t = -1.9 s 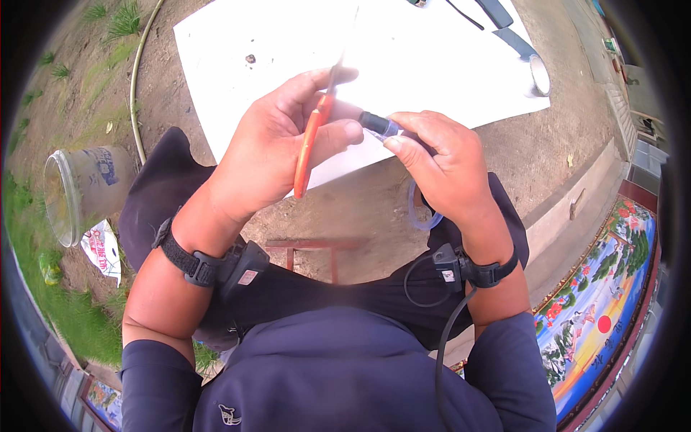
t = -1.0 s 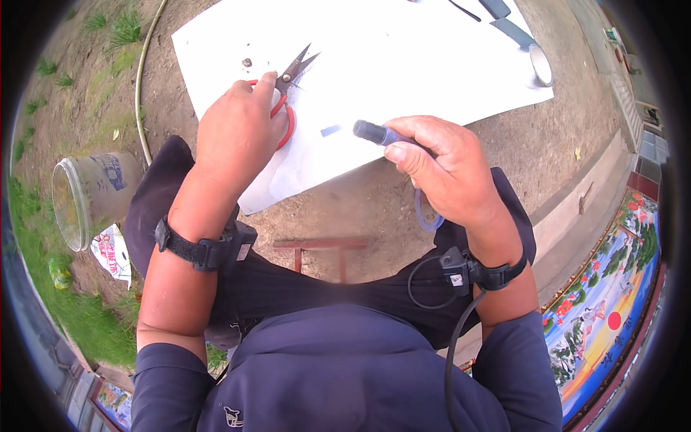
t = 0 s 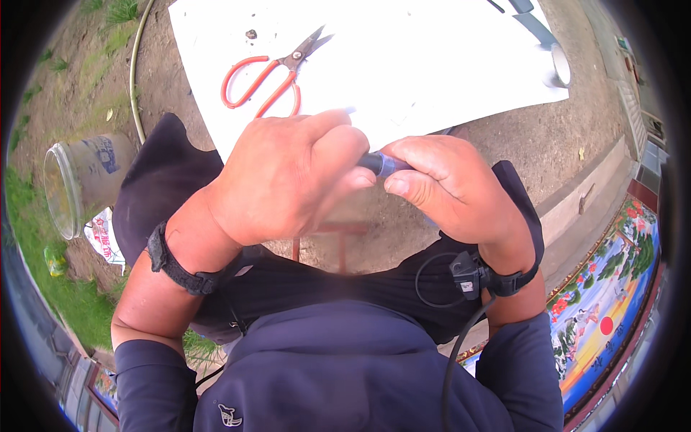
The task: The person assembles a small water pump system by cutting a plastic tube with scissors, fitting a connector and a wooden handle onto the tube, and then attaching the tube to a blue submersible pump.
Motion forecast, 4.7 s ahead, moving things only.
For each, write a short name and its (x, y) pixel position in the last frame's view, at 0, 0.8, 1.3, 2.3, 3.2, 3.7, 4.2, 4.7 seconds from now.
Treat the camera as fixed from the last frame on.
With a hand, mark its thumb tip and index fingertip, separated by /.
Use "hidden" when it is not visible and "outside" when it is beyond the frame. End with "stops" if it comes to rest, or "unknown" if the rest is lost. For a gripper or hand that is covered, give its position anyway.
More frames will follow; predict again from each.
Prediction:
clear plastic tube: (395, 166) (381, 176) (392, 173) (372, 170) (386, 147) (381, 154) (384, 183) (381, 183)
black tube connector: (370, 163) (371, 174) (367, 172) (364, 168) (363, 145) (365, 151) (362, 180) (370, 181)
left hand: (360, 172)/(349, 148) (365, 167)/(350, 197) (358, 177)/(343, 165) (363, 155)/(371, 191) (349, 117)/(335, 181) (354, 130)/(342, 178) (358, 188)/(339, 175) (360, 181)/(348, 193)
right hand: (391, 181)/(388, 172) (376, 186)/(390, 168) (393, 180)/(388, 166) (363, 185)/(387, 171) (381, 160)/(383, 138) (395, 157)/(389, 158) (380, 198)/(371, 195) (366, 195)/(387, 181)

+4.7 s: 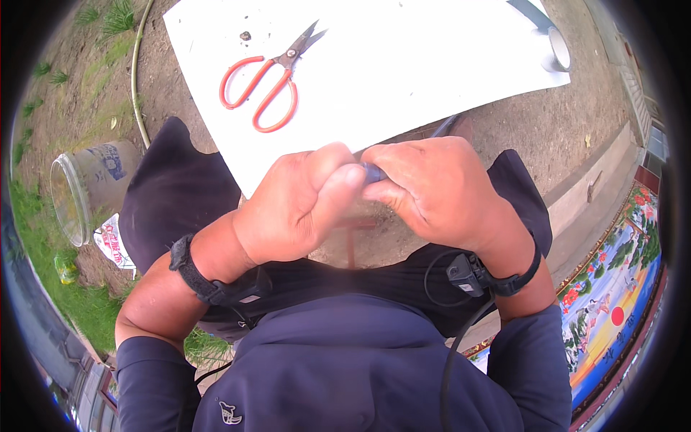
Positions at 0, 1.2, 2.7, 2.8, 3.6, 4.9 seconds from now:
clear plastic tube: (379, 175) (389, 166) (385, 135) (388, 134) (383, 172) (376, 187)
black tube connector: (368, 173) (365, 163) (362, 134) (360, 134) (353, 170) (367, 184)
left hand: (358, 173)/(347, 186) (356, 169)/(348, 147) (348, 114)/(334, 164) (343, 111)/(335, 160) (341, 169)/(333, 166) (352, 177)/(357, 205)
right hand: (365, 188)/(386, 172) (393, 166)/(396, 174) (382, 144)/(382, 120) (389, 144)/(385, 120) (383, 186)/(377, 180) (377, 205)/(378, 173)

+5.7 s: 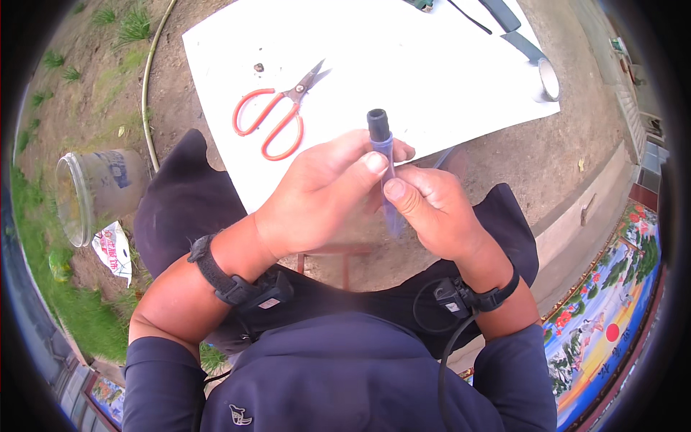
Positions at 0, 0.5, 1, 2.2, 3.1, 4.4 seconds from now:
clear plastic tube: (389, 175) (416, 172) (428, 212) (420, 236) (418, 242) (418, 231)
black tube connector: (378, 124) (435, 163) (455, 216) (435, 238) (436, 241) (442, 233)
left hand: (385, 159)/(401, 143) (414, 182)/(405, 181) (410, 222)/(418, 204) (410, 251)/(413, 220) (411, 259)/(414, 226) (404, 240)/(420, 211)
right hand: (393, 180)/(378, 186) (451, 148)/(434, 153) (464, 148)/(409, 158) (425, 177)/(370, 184) (412, 212)/(368, 185) (442, 159)/(374, 166)

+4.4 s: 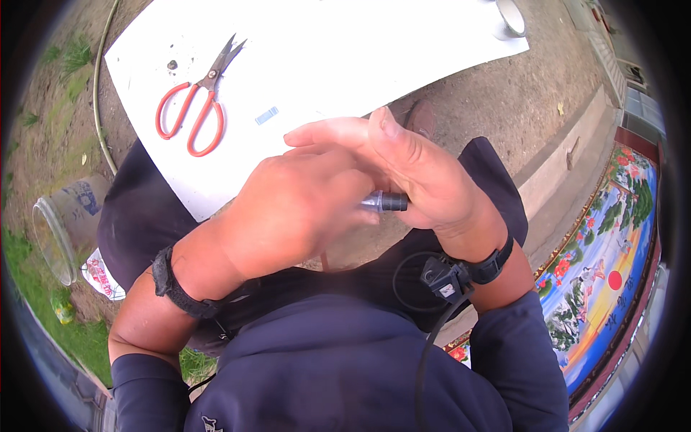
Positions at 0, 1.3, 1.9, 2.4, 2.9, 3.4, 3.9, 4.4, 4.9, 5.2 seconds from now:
clear plastic tube: (369, 202) (369, 218) (368, 217) (358, 175) (357, 153) (378, 190) (373, 196) (372, 191) (373, 186) (363, 176)
black tube connector: (394, 202) (384, 216) (376, 217) (380, 172) (376, 142) (408, 184) (387, 196) (384, 191) (382, 187) (395, 174)
left hand: (355, 214)/(367, 178) (365, 240)/(351, 210) (362, 239)/(358, 198) (363, 197)/(363, 155) (368, 174)/(354, 151) (365, 205)/(360, 186) (367, 213)/(357, 191) (357, 207)/(356, 181) (349, 198)/(352, 174) (362, 194)/(357, 168)
right hand: (369, 113)/(295, 139) (357, 135)/(283, 168) (344, 116)/(289, 167) (374, 104)/(323, 131) (370, 146)/(381, 133) (383, 96)/(328, 137) (350, 130)/(297, 158) (349, 125)/(303, 155) (347, 117)/(305, 149) (368, 109)/(319, 136)

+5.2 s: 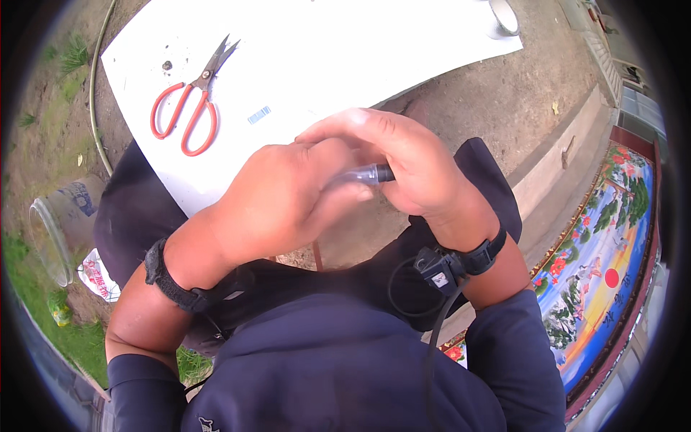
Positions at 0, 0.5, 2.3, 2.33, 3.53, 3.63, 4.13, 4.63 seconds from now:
clear plastic tube: (353, 176) (332, 146) (335, 148) (335, 146) (330, 133) (329, 132) (336, 114) (333, 156)
black tube connector: (384, 173) (364, 122) (318, 144) (319, 143) (309, 134) (309, 133) (305, 113) (295, 116)
left hand: (351, 194)/(346, 168) (355, 166)/(339, 148) (306, 146)/(301, 170) (308, 145)/(301, 168) (290, 126)/(312, 154) (292, 125)/(313, 153) (285, 86)/(279, 144) (271, 71)/(288, 124)
right hand: (356, 108)/(308, 136) (359, 148)/(348, 120) (316, 167)/(345, 150) (316, 166)/(347, 151) (324, 146)/(328, 123) (323, 146)/(330, 123) (323, 125)/(336, 106) (332, 112)/(303, 164)

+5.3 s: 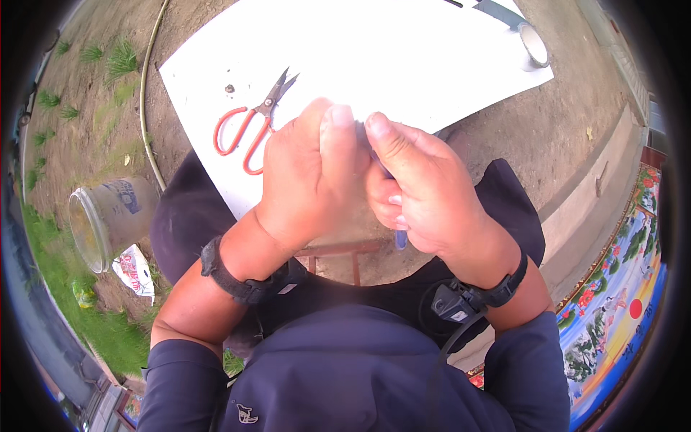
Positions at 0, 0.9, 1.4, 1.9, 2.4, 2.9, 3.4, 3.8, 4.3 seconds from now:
clear plastic tube: (389, 178) (376, 158) (367, 160) (361, 151) (395, 159) (375, 135) (400, 154) (408, 176) (424, 160)
black tube connector: (363, 136) (356, 146) (355, 153) (355, 140) (366, 100) (374, 98) (418, 132) (429, 138) (440, 142)
left hand: (351, 118)/(346, 146) (339, 118)/(343, 153) (333, 122)/(346, 155) (335, 115)/(336, 145) (345, 109)/(361, 129) (374, 133)/(386, 124) (400, 165)/(398, 153) (407, 154)/(429, 183) (421, 161)/(435, 190)
right hand: (380, 113)/(355, 162) (388, 152)/(366, 180) (374, 153)/(368, 192) (370, 144)/(362, 179) (404, 129)/(365, 150) (439, 108)/(412, 109) (428, 123)/(408, 120) (455, 121)/(413, 132) (455, 106)/(408, 137)

